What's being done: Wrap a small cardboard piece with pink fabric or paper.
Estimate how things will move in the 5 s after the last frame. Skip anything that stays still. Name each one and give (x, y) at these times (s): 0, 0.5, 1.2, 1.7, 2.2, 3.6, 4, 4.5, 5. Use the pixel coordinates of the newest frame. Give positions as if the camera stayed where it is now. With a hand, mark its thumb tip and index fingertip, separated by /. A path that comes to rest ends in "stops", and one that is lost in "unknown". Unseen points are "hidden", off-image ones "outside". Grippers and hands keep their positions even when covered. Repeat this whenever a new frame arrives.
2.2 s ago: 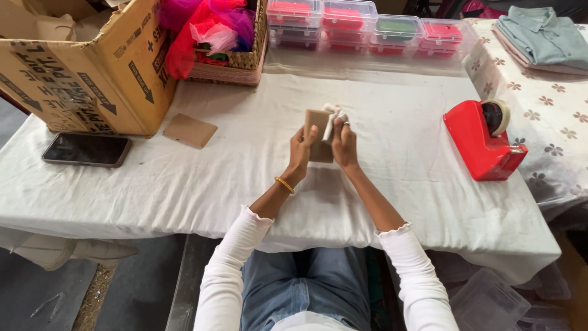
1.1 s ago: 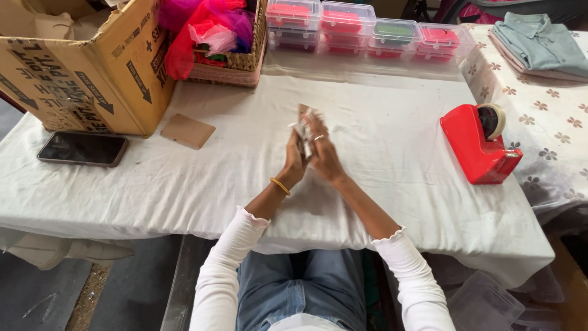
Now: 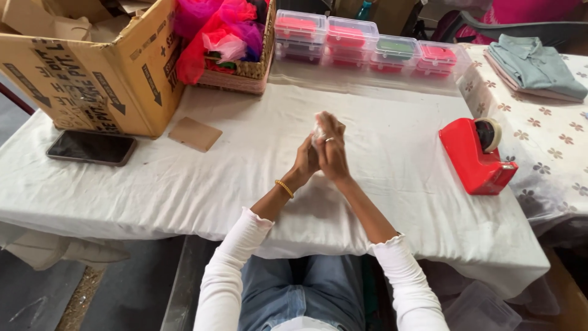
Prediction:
small brown cardboard piece: (319, 143) (298, 126) (331, 147) (315, 137) (317, 135) (301, 136) (268, 128) (303, 139) (295, 128)
crumpled white cloth: (319, 131) (299, 133) (345, 121) (325, 125) (333, 126) (319, 133) (295, 136) (308, 128) (294, 146)
left hand: (311, 133)/(334, 131) (283, 127)/(309, 123) (336, 157)/(341, 152) (318, 143)/(320, 129) (316, 139)/(318, 126) (303, 135)/(286, 115) (259, 126)/(264, 119) (289, 125)/(316, 122) (277, 124)/(302, 121)
right hand: (318, 136)/(318, 116) (291, 154)/(291, 131) (351, 119)/(345, 114) (329, 131)/(328, 117) (334, 127)/(333, 114) (319, 137)/(321, 120) (303, 144)/(308, 124) (309, 140)/(307, 123) (293, 155)/(295, 140)

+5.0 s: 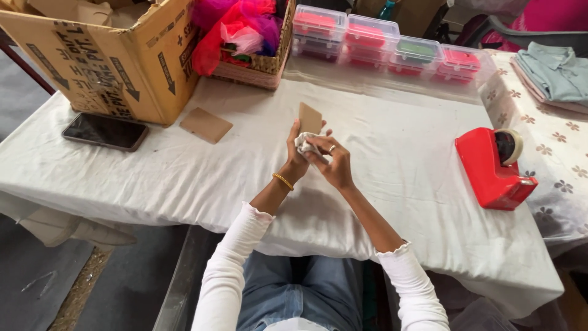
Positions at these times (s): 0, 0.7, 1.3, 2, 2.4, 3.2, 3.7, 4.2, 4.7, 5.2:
small brown cardboard piece: (310, 126) (309, 126) (325, 129) (307, 127) (310, 127) (314, 125) (310, 127) (328, 148) (332, 128) (336, 131)
crumpled white cloth: (307, 143) (346, 124) (321, 143) (315, 144) (317, 145) (323, 138) (325, 142) (337, 124) (323, 138) (348, 122)
left hand: (292, 120)/(317, 119) (299, 119)/(314, 115) (314, 125)/(332, 131) (292, 120)/(313, 117) (297, 121)/(312, 118) (299, 116)/(323, 116) (298, 118)/(309, 117) (314, 125)/(340, 131) (305, 128)/(331, 127) (332, 137)/(338, 120)
right hand: (306, 152)/(309, 138) (346, 129)/(354, 116) (318, 149)/(319, 138) (313, 154)/(312, 143) (315, 153)/(314, 142) (322, 144)/(321, 134) (327, 140)/(330, 133) (341, 127)/(343, 114) (325, 143)/(322, 127) (350, 125)/(353, 112)

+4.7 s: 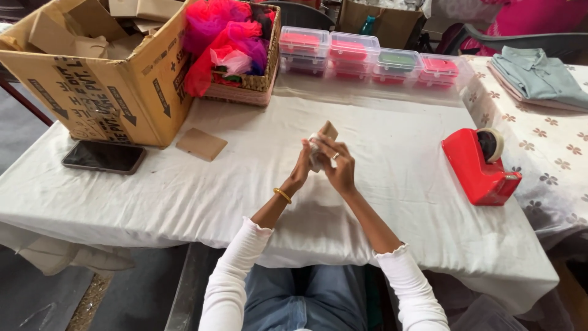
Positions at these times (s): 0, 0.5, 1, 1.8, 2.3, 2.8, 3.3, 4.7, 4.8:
small brown cardboard piece: (324, 140) (328, 142) (316, 143) (304, 132) (314, 134) (327, 155) (325, 146) (322, 150) (317, 147)
crumpled white cloth: (316, 150) (339, 133) (329, 132) (308, 146) (315, 146) (336, 136) (335, 135) (339, 141) (332, 138)
left hand: (299, 141)/(324, 139) (324, 149)/(330, 132) (318, 140)/(319, 125) (291, 132)/(307, 126) (316, 138)/(314, 122) (325, 146)/(330, 138) (317, 138)/(329, 132) (312, 142)/(323, 142) (307, 140)/(320, 139)
right hand: (319, 155)/(315, 140) (341, 136)/(344, 123) (330, 141)/(330, 126) (311, 162)/(303, 148) (318, 148)/(318, 136) (337, 137)/(341, 123) (340, 137)/(340, 122) (343, 141)/(345, 128) (335, 141)/(337, 129)

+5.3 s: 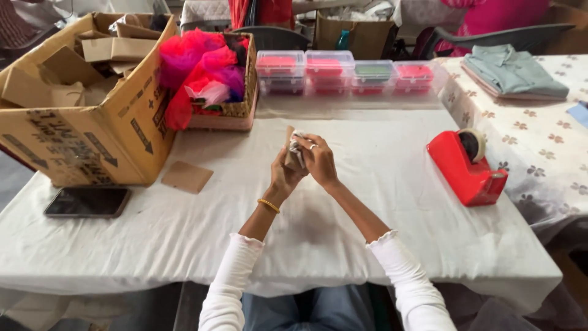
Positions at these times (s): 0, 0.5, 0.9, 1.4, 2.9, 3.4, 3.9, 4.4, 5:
small brown cardboard piece: (292, 149) (311, 163) (295, 143) (278, 146) (315, 164) (293, 148) (306, 148) (307, 155) (306, 156)
crumpled white cloth: (296, 147) (312, 148) (290, 161) (302, 158) (312, 154) (303, 163) (304, 167) (301, 169) (304, 164)
left hand: (283, 147)/(301, 144) (299, 153)/(317, 148) (282, 146)/(300, 149) (282, 149)/(282, 147) (302, 156)/(317, 148) (277, 145)/(305, 141) (286, 149)/(311, 147) (293, 157)/(313, 153) (292, 157)/(306, 149)
right hand: (300, 150)/(292, 140) (314, 148)/(312, 135) (298, 168)/(293, 154) (303, 166)/(296, 157) (316, 162)/(313, 151) (306, 173)/(302, 164) (304, 175)/(302, 164) (300, 175)/(302, 164) (308, 172)/(306, 160)

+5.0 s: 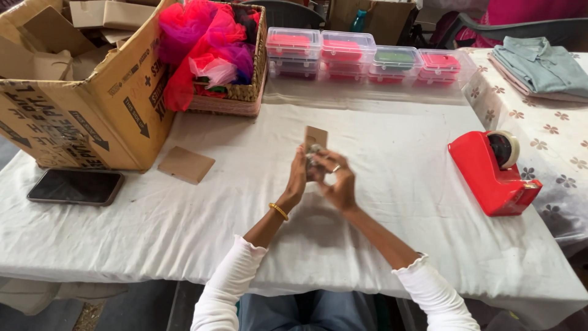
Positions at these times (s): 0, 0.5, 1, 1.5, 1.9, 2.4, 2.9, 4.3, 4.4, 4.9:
small brown cardboard piece: (315, 150) (326, 172) (326, 164) (325, 168) (324, 160) (326, 158) (314, 150) (317, 160) (302, 149) (329, 174)
crumpled white cloth: (314, 159) (337, 152) (339, 154) (340, 149) (340, 155) (323, 160) (315, 171) (325, 160) (310, 172) (339, 150)
left hand: (301, 150)/(316, 143) (320, 157)/(333, 152) (313, 154)/(332, 146) (317, 158)/(335, 149) (311, 157)/(327, 143) (311, 156)/(324, 149) (296, 151)/(315, 139) (318, 162)/(308, 139) (301, 151)/(296, 135) (324, 162)/(339, 160)
right hand: (318, 167)/(316, 155) (334, 157)/(334, 150) (338, 155)/(338, 149) (342, 153)/(341, 148) (336, 160)/(335, 155) (324, 167)/(323, 162) (315, 179)/(315, 173) (330, 163)/(331, 152) (312, 174)/(312, 164) (342, 151)/(344, 144)

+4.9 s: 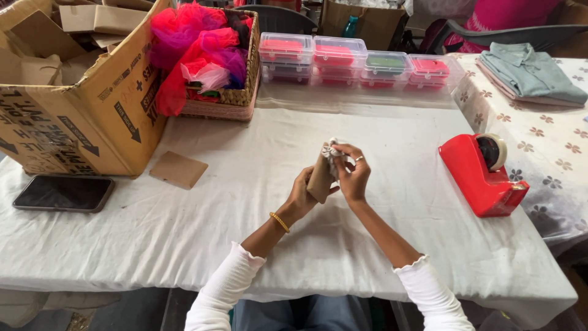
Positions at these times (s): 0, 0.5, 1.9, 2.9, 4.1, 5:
small brown cardboard piece: (322, 177) (309, 166) (317, 164) (306, 157) (303, 146) (349, 133)
crumpled white cloth: (331, 154) (323, 161) (336, 143) (325, 158) (333, 151) (366, 137)
left hand: (316, 165)/(331, 163) (298, 155)/(315, 153) (320, 169)/(319, 156) (307, 155)/(304, 145) (307, 154)/(304, 148) (217, 148)/(185, 131)
right hand: (334, 154)/(336, 147) (323, 161)/(321, 152) (337, 150)/(333, 140) (324, 159)/(328, 151) (335, 151)/(340, 142) (333, 148)/(341, 138)

